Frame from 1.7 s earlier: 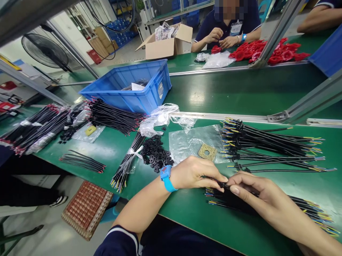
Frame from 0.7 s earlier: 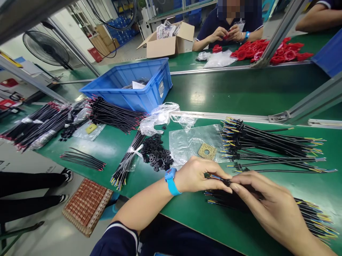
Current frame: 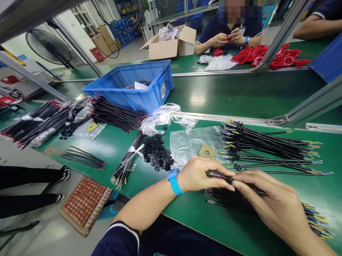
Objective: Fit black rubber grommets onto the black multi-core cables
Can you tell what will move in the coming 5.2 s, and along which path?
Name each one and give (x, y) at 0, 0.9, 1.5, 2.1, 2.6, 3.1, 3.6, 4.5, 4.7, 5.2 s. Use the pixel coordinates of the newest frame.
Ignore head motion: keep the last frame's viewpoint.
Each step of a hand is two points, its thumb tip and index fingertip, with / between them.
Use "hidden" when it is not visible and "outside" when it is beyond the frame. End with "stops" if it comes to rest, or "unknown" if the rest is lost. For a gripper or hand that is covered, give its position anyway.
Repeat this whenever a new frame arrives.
black multi-core cable: (256, 191) (273, 188) (276, 192) hidden hidden hidden hidden hidden hidden hidden
black rubber grommet: (229, 180) (237, 172) (243, 178) hidden hidden hidden hidden hidden hidden hidden
black multi-core cable: hidden hidden hidden hidden hidden (251, 177) (258, 177) (259, 185) (262, 189) (262, 200)
black rubber grommet: hidden hidden hidden hidden hidden (193, 162) (195, 144) (211, 158) (215, 165) (226, 184)
left hand: (234, 192)/(232, 175) (221, 168)/(217, 151) (192, 137)/(192, 131) (173, 158)/(170, 153) (175, 159)/(177, 158) (191, 166)/(200, 164) (198, 151)/(199, 139) (217, 169)/(215, 155) (226, 179)/(223, 163) (232, 195)/(234, 180)
right hand: (236, 181)/(232, 181) (247, 180)/(244, 178) (250, 180)/(247, 179) (249, 161)/(247, 150) (232, 178)/(231, 179) (229, 167)/(224, 164) (237, 167)/(228, 157) (247, 179)/(235, 165) (243, 181)/(234, 171) (238, 186)/(232, 186)

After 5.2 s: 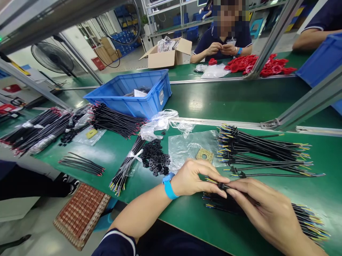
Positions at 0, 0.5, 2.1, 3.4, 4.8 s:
black multi-core cable: hidden hidden (240, 171) (251, 187) (249, 196)
black rubber grommet: hidden hidden hidden (201, 152) (217, 179)
right hand: (232, 188)/(227, 188) (232, 187)/(227, 188) (227, 168)/(221, 162) (240, 175)/(233, 163) (231, 186)/(226, 183)

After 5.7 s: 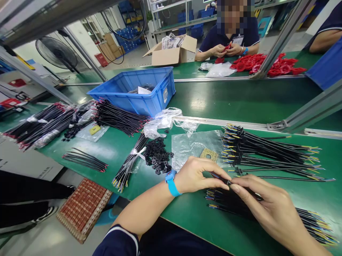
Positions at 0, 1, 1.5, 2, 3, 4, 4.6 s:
black multi-core cable: hidden hidden hidden (255, 189) (259, 186) (256, 192) (259, 202)
black rubber grommet: hidden hidden hidden (200, 178) (204, 151) (212, 168) (223, 184)
left hand: (231, 191)/(231, 181) (170, 157)/(172, 153) (193, 166)/(192, 167) (192, 175)/(196, 178) (206, 160)/(206, 149) (216, 177)/(217, 165) (223, 191)/(227, 181)
right hand: (235, 185)/(230, 187) (242, 189)/(241, 185) (236, 193)/(237, 195) (233, 184)/(231, 184) (239, 173)/(232, 162) (240, 184)/(233, 173) (233, 189)/(228, 188)

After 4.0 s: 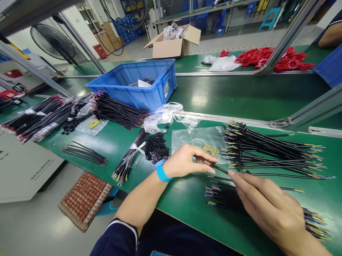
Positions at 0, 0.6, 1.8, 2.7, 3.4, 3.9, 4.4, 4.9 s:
black multi-core cable: (256, 188) (259, 198) (273, 163) hidden hidden hidden hidden hidden
black rubber grommet: (212, 164) (223, 180) (246, 158) hidden hidden hidden hidden hidden
black multi-core cable: (256, 184) (256, 184) (256, 184) (256, 184) (252, 180) (258, 181) (264, 188) (262, 185)
black rubber grommet: hidden hidden hidden hidden hidden (200, 168) (215, 152) (216, 153)
left hand: (216, 173)/(218, 161) (222, 186)/(227, 177) (173, 138)/(170, 135) (167, 147)/(167, 146) (195, 172)/(198, 176) (197, 167)/(203, 169) (217, 153)/(219, 146) (218, 153)/(220, 149)
right hand: (240, 181)/(234, 169) (233, 185)/(228, 184) (251, 163)/(251, 156) (241, 178)/(238, 180) (233, 170)/(226, 167) (239, 169)/(231, 160) (248, 174)/(246, 165) (254, 177)/(240, 167)

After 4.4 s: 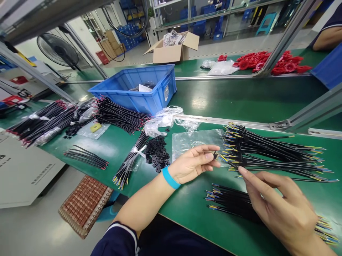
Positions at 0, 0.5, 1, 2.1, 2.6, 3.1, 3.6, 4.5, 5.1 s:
black multi-core cable: (265, 191) (262, 188) (269, 191) (269, 195) (267, 198) (292, 165) hidden hidden hidden
black rubber grommet: (215, 155) (216, 156) (218, 158) (229, 177) (233, 182) (249, 158) hidden hidden hidden
black multi-core cable: hidden hidden hidden hidden hidden hidden hidden (258, 193) (253, 187)
left hand: (217, 156)/(219, 149) (218, 156)/(220, 151) (221, 158)/(223, 153) (230, 182)/(232, 176) (233, 186)/(236, 181) (180, 131)/(175, 120) (162, 140)/(161, 141) (176, 146)/(178, 142) (189, 143)/(193, 137)
right hand: (249, 177)/(246, 167) (255, 180)/(240, 170) (258, 185)/(240, 171) (242, 184)/(239, 179) (240, 183)/(234, 184) (258, 162)/(255, 157) (247, 191)/(243, 181) (233, 185)/(234, 186) (237, 176)/(224, 168)

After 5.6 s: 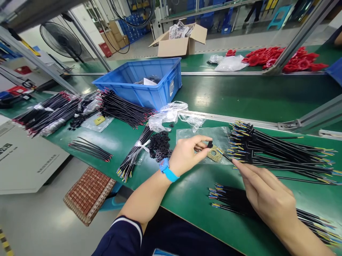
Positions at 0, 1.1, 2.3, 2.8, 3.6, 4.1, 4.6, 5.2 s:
black multi-core cable: (262, 181) (272, 191) (277, 196) (288, 180) hidden hidden hidden hidden
black rubber grommet: (210, 144) (231, 166) (241, 176) (250, 169) hidden hidden hidden hidden
left hand: (208, 149)/(212, 141) (231, 169)/(230, 163) (214, 153)/(210, 131) (177, 123)/(173, 118) (171, 154)/(170, 152) (195, 169)/(194, 168) (221, 169)/(223, 166) (219, 164)/(217, 164)
right hand: (243, 171)/(234, 158) (248, 175)/(248, 171) (250, 181)/(245, 180) (256, 172)/(252, 167) (242, 190)/(241, 190) (240, 188)/(239, 191) (243, 175)/(240, 173) (241, 176)/(235, 170)

